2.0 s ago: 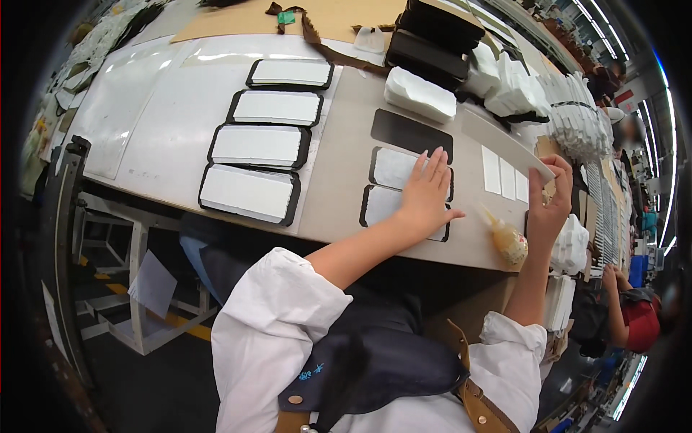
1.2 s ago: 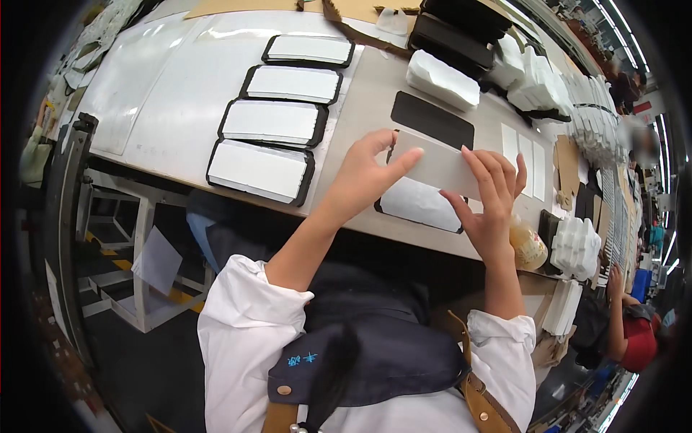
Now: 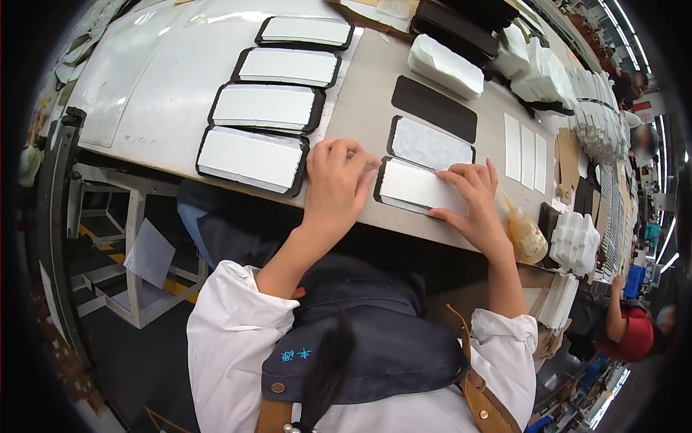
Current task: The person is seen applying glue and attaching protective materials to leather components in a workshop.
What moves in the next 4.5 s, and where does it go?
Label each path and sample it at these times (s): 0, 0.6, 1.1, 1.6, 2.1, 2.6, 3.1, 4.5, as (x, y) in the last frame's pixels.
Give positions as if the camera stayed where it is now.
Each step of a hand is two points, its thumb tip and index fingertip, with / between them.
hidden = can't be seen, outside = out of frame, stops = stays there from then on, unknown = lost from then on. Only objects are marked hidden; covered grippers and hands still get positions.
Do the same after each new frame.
white rectangular card strip: (512, 146) (512, 146) (512, 146) (512, 146) (512, 146) (512, 146) (513, 146) (444, 143)
right hand: (433, 212)/(442, 176) (440, 207)/(445, 174) (455, 194)/(447, 183) (453, 197)/(444, 183) (453, 199)/(451, 177) (421, 239)/(442, 186) (519, 176)/(520, 155) (456, 173)/(476, 131)

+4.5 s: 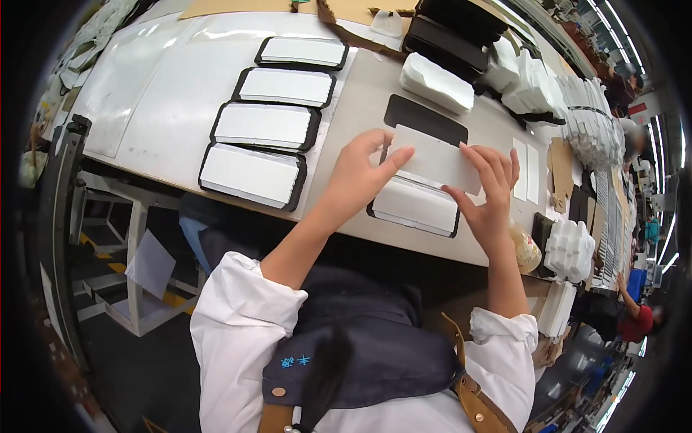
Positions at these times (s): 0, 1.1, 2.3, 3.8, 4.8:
white rectangular card strip: (435, 159) (427, 161) (426, 163) (427, 162) (437, 113)
black leather panel with white padding: (426, 164) (426, 164) (426, 164) (425, 164) (436, 114)
left hand: (408, 149)/(399, 145) (378, 161)/(382, 141) (382, 163)/(387, 145) (388, 176)/(379, 158) (398, 199)/(393, 168)
right hand: (448, 187)/(466, 146) (439, 184)/(447, 154) (457, 174)/(455, 154) (457, 160)/(456, 147) (468, 119)/(468, 118)

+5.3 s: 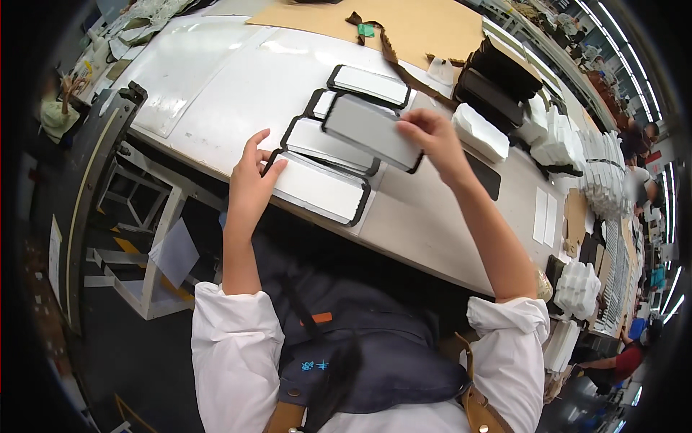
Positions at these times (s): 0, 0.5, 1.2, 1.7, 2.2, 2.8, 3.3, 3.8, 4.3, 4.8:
white rectangular card strip: (373, 130) (338, 144) stops
black leather panel with white padding: (372, 132) (337, 146) stops
plain black leather panel: (482, 174) (482, 174) (470, 167) (470, 165) (469, 165) (467, 201) (467, 199) (457, 240) (451, 243) (455, 247)
left hand: (286, 163)/(270, 134) (332, 193)/(324, 168) (441, 238)/(448, 224) (440, 237)/(447, 223) unknown
right hand: (401, 125)/(400, 126) (410, 161)/(414, 146) (477, 187)/(479, 187) (481, 182)/(481, 181) (482, 183)/(481, 181) (480, 220)/(482, 217) (485, 221)/(487, 218) (464, 258)/(468, 255) (450, 249)/(473, 208) (475, 196)/(479, 181)

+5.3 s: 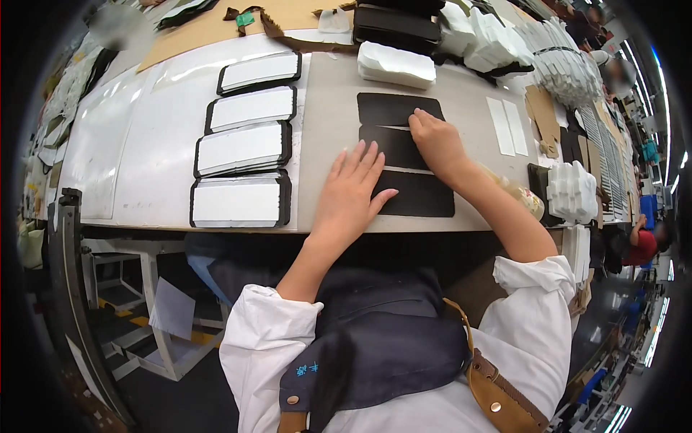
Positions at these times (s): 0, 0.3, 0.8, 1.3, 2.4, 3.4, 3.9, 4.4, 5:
glue squeeze bottle: (527, 201) (527, 201) (527, 201) (527, 201) (495, 115) (484, 114) (451, 101) (411, 85) (418, 64)
right hand: (421, 132)/(417, 126) (416, 133)/(414, 128) (394, 133)/(408, 101) (509, 169)/(530, 151) (507, 116)/(516, 111) (490, 117)/(505, 110) (456, 107)/(481, 93) (419, 97)/(446, 73) (442, 65)/(443, 43)

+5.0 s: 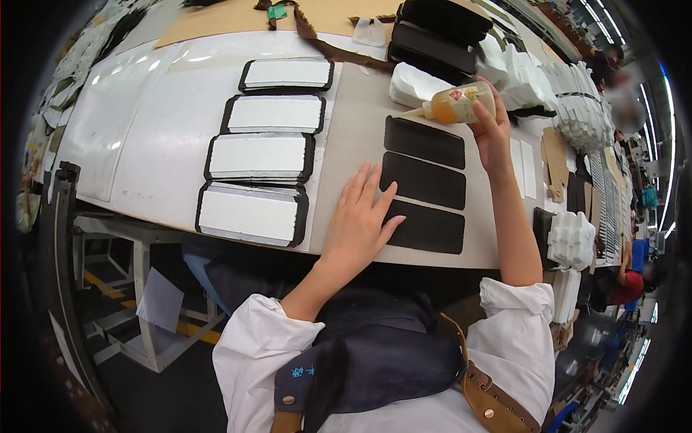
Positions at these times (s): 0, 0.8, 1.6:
glue squeeze bottle: (461, 105) (469, 124) (518, 133)
right hand: (476, 103)/(479, 79) (492, 118)/(480, 98) (532, 127)/(530, 118)

